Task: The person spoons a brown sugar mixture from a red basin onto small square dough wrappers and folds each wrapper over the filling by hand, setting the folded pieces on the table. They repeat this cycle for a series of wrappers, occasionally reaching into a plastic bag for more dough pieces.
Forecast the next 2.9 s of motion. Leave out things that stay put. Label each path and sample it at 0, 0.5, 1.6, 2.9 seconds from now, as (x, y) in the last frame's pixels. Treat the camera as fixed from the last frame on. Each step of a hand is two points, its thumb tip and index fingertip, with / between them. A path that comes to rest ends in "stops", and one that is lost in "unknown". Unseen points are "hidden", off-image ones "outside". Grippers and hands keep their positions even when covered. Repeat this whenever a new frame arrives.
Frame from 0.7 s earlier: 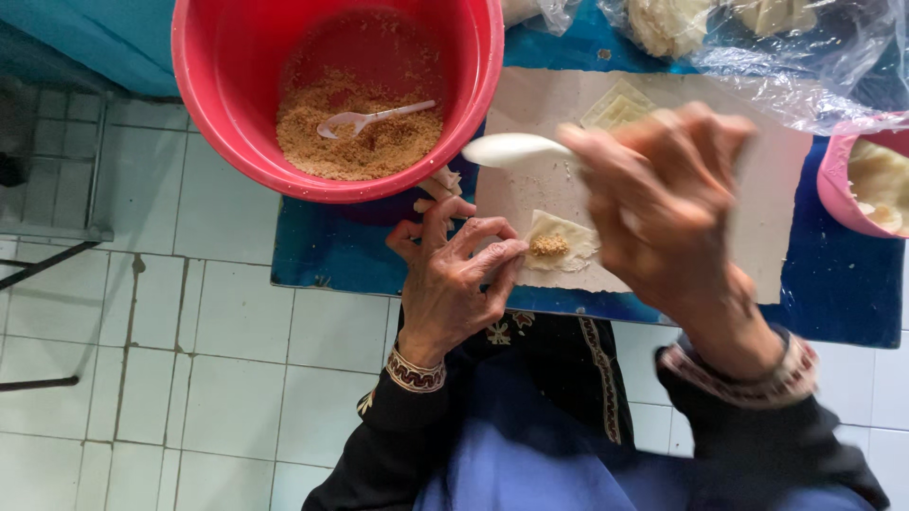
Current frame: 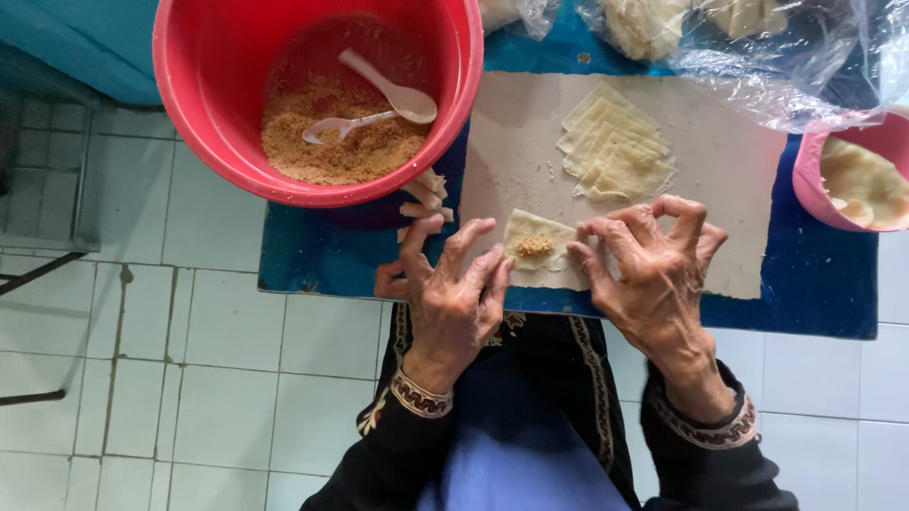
square dough wrapper with brown sugar filling: (538, 241) (534, 242) (530, 236) (520, 228)
left hand: (502, 263)/(495, 256) (495, 252)/(493, 245) (512, 259)/(520, 252) (518, 249)/(514, 239)
right hand: (580, 248)/(587, 232) (569, 241)/(579, 231) (543, 257)/(542, 245) (532, 252)/(532, 238)

